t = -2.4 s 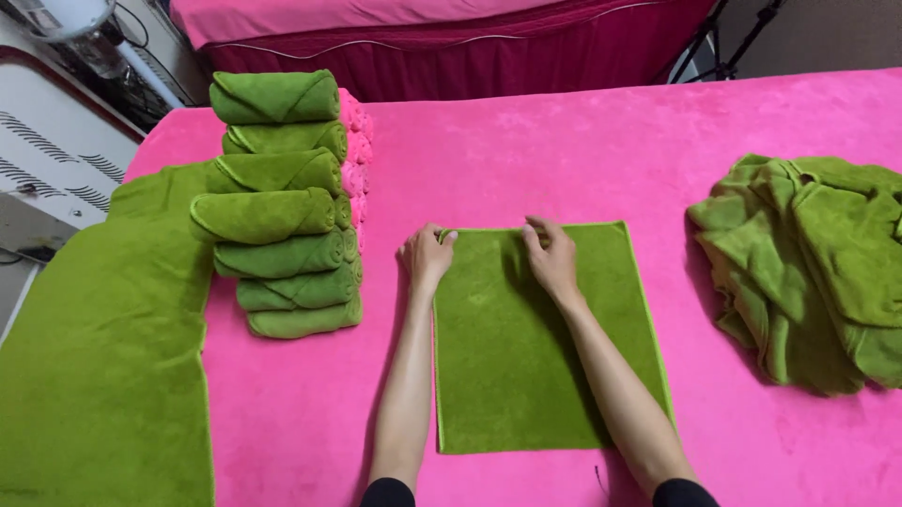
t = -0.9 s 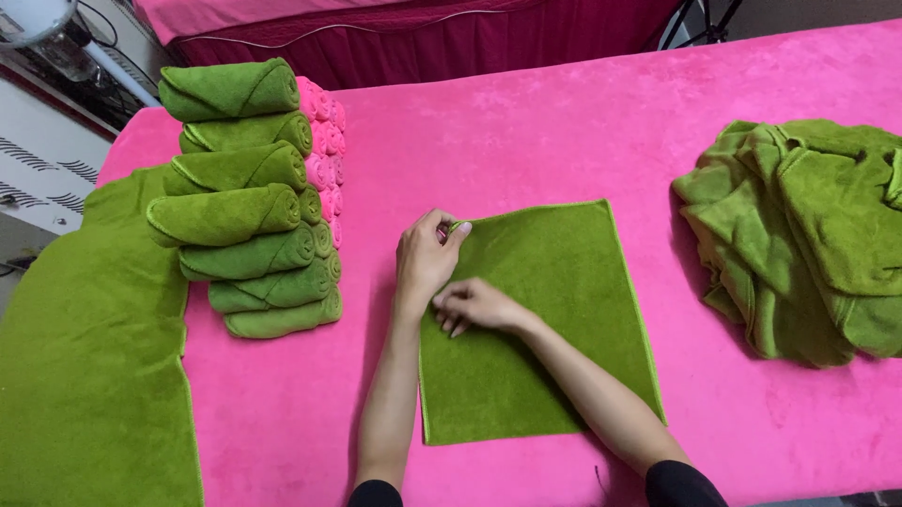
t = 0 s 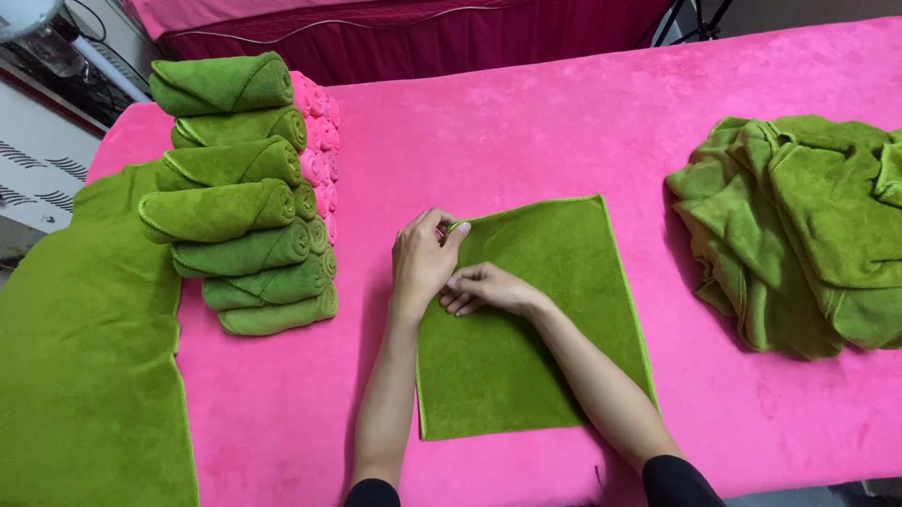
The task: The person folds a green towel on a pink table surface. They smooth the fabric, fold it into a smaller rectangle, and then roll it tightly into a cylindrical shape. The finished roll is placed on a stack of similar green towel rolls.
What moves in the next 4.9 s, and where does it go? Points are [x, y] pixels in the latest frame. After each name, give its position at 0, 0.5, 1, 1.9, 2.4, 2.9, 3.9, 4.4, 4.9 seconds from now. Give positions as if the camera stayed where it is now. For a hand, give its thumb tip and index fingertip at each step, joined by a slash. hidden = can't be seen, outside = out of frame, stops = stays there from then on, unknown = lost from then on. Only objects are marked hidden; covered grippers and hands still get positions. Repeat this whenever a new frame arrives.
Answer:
green towel: [530, 318] [530, 318] [530, 318] [517, 309] [517, 300] stops
left hand: [465, 227]/[453, 231] [469, 232]/[457, 235] [476, 236]/[464, 241] [520, 286]/[514, 280] [527, 305]/[525, 297] [540, 308]/[540, 302] [540, 319]/[541, 307] [458, 349]/[444, 334] [496, 313]/[477, 325]
right hand: [447, 282]/[441, 292] [487, 242]/[480, 251] [515, 218]/[507, 222] [532, 186]/[529, 182] [537, 185]/[531, 178] [538, 186]/[531, 178] [531, 190]/[531, 179] [477, 222]/[475, 200] [505, 206]/[492, 183]

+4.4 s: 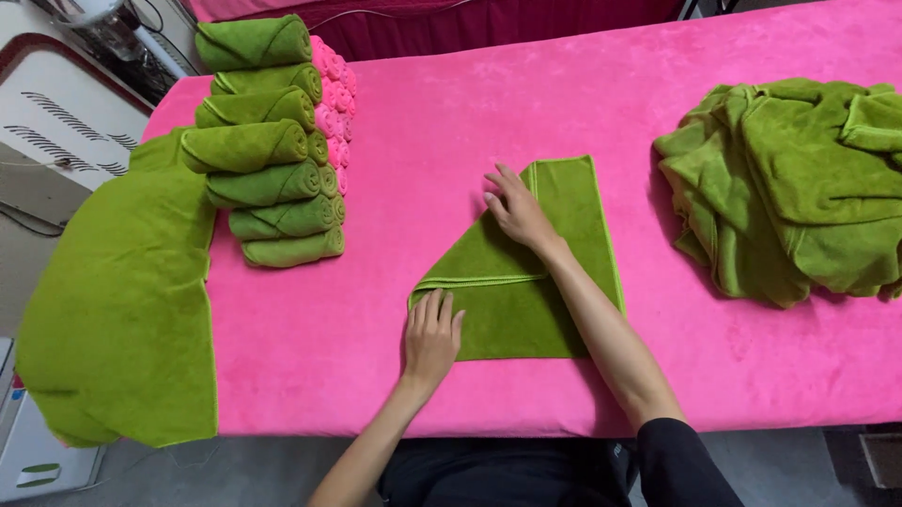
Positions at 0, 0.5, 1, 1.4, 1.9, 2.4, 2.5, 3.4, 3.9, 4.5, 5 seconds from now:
left hand: [463, 311]/[450, 298] [501, 281]/[484, 295] [510, 273]/[482, 287] [495, 286]/[486, 282] [516, 219]/[499, 192] [518, 222]/[495, 194] [519, 222]/[495, 194] [413, 283]/[419, 274] [423, 282]/[425, 277] [420, 280]/[421, 278] [402, 280]/[415, 273]
right hand: [486, 194]/[485, 173] [512, 176]/[502, 156] [474, 210]/[483, 170] [470, 220]/[478, 183] [532, 175]/[540, 159] [525, 171]/[531, 156] [523, 170]/[531, 156] [512, 174]/[521, 151] [469, 236]/[462, 215] [523, 172]/[532, 158] [520, 173]/[530, 157]

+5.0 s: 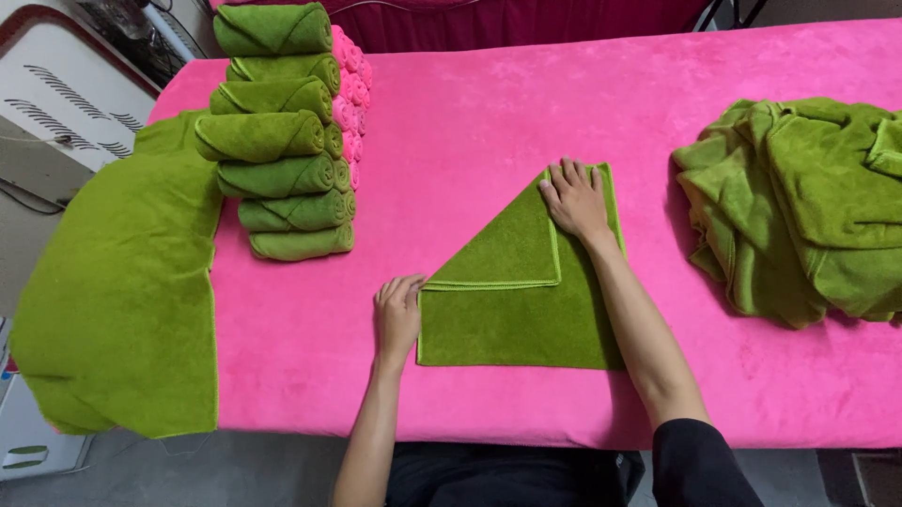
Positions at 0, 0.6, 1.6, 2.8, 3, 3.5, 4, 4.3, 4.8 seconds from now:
green towel: [533, 280] [533, 280] [533, 280] [536, 278] [534, 282] [529, 278] [518, 274] [511, 274] [504, 275]
left hand: [413, 287]/[426, 280] [438, 291]/[437, 281] [609, 392]/[618, 356] [601, 237]/[599, 207] [622, 224]/[614, 191] [584, 262]/[586, 237] [524, 343]/[530, 313] [518, 393]/[511, 348] [491, 375]/[489, 353]
right hand: [539, 181]/[550, 165] [539, 181]/[550, 166] [635, 197]/[631, 189] [619, 320]/[607, 301] [630, 323]/[618, 299] [626, 314]/[640, 285] [613, 294]/[635, 266] [594, 276]/[621, 249] [547, 238]/[581, 212]

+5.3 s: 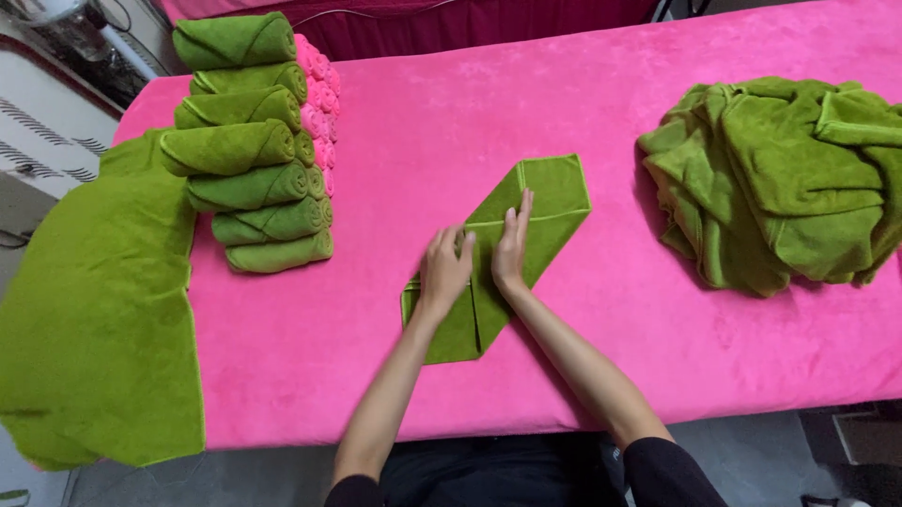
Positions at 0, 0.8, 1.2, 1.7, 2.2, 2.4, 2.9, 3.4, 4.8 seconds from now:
left hand: [472, 236]/[467, 227] [464, 223]/[459, 210] [463, 222]/[460, 209] [463, 222]/[460, 210] [527, 351]/[496, 303] [525, 376]/[498, 332] [501, 244]/[479, 217] [540, 341]/[516, 296] [497, 286]/[478, 256]
right hand: [512, 208]/[528, 186] [565, 178]/[570, 159] [557, 188]/[553, 173] [493, 267]/[491, 228] [500, 252]/[493, 222] [497, 254]/[493, 222] [537, 218]/[543, 195] [536, 220]/[542, 195] [487, 262]/[482, 233]

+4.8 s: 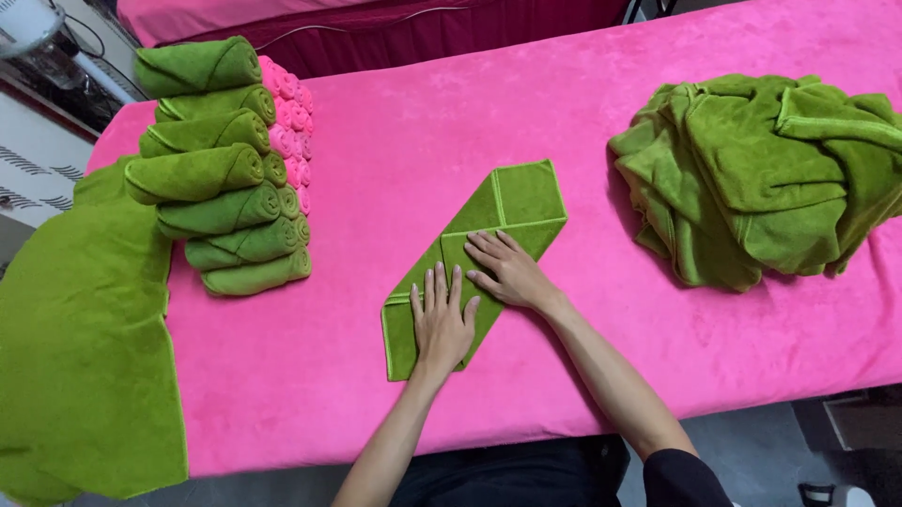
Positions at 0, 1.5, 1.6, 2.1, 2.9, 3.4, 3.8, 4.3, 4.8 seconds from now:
green towel: [472, 268] [472, 268] [473, 269] [474, 269] [405, 254] [453, 264] [463, 263] [470, 258] [478, 266]
left hand: [479, 298]/[458, 269] [453, 356]/[458, 335] [449, 362]/[458, 334] [453, 362]/[456, 340] [390, 157]/[390, 151] [484, 165]/[480, 160] [444, 240]/[428, 222] [477, 354]/[470, 332] [484, 382]/[480, 363]
right hand: [468, 274]/[461, 245] [505, 297]/[489, 261] [510, 284]/[496, 259] [513, 278]/[505, 263] [449, 264]/[448, 268] [480, 237]/[479, 247] [488, 240]/[487, 249] [500, 232]/[494, 234] [508, 237]/[504, 239]

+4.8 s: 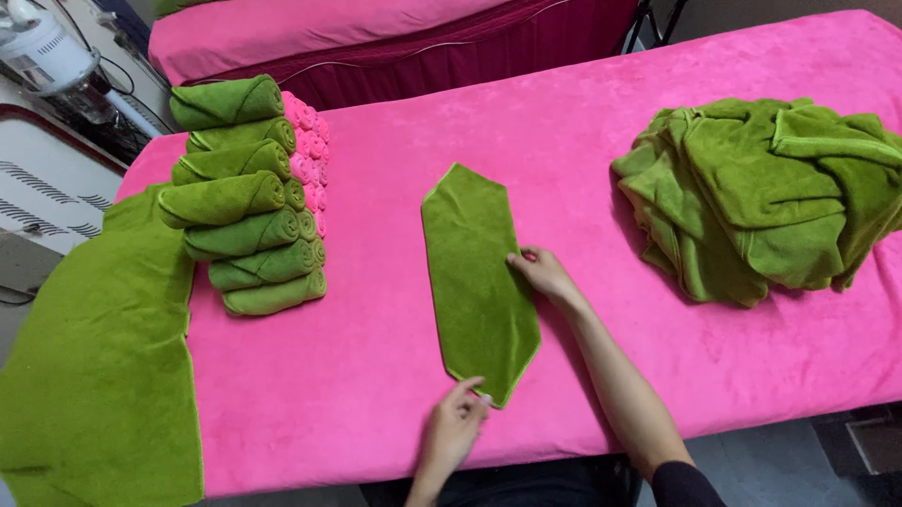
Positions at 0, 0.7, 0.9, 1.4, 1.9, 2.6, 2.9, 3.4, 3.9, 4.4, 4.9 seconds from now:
left hand: [486, 397]/[482, 378] [463, 163]/[454, 154] [471, 159]/[468, 158] [472, 164]/[468, 163] [422, 230]/[422, 215] [441, 272]/[443, 236] [440, 271]/[441, 233] [438, 271]/[440, 236] [439, 252]/[444, 226] [472, 216]/[455, 193] [461, 209]/[449, 182]
right hand: [507, 256]/[504, 258] [508, 184]/[512, 186] [508, 184]/[512, 174] [511, 184]/[516, 174] [506, 191]/[505, 181] [464, 238]/[486, 215] [464, 239]/[486, 215] [465, 239]/[486, 215] [478, 215]/[491, 193] [477, 207]/[495, 183] [471, 203]/[478, 181]

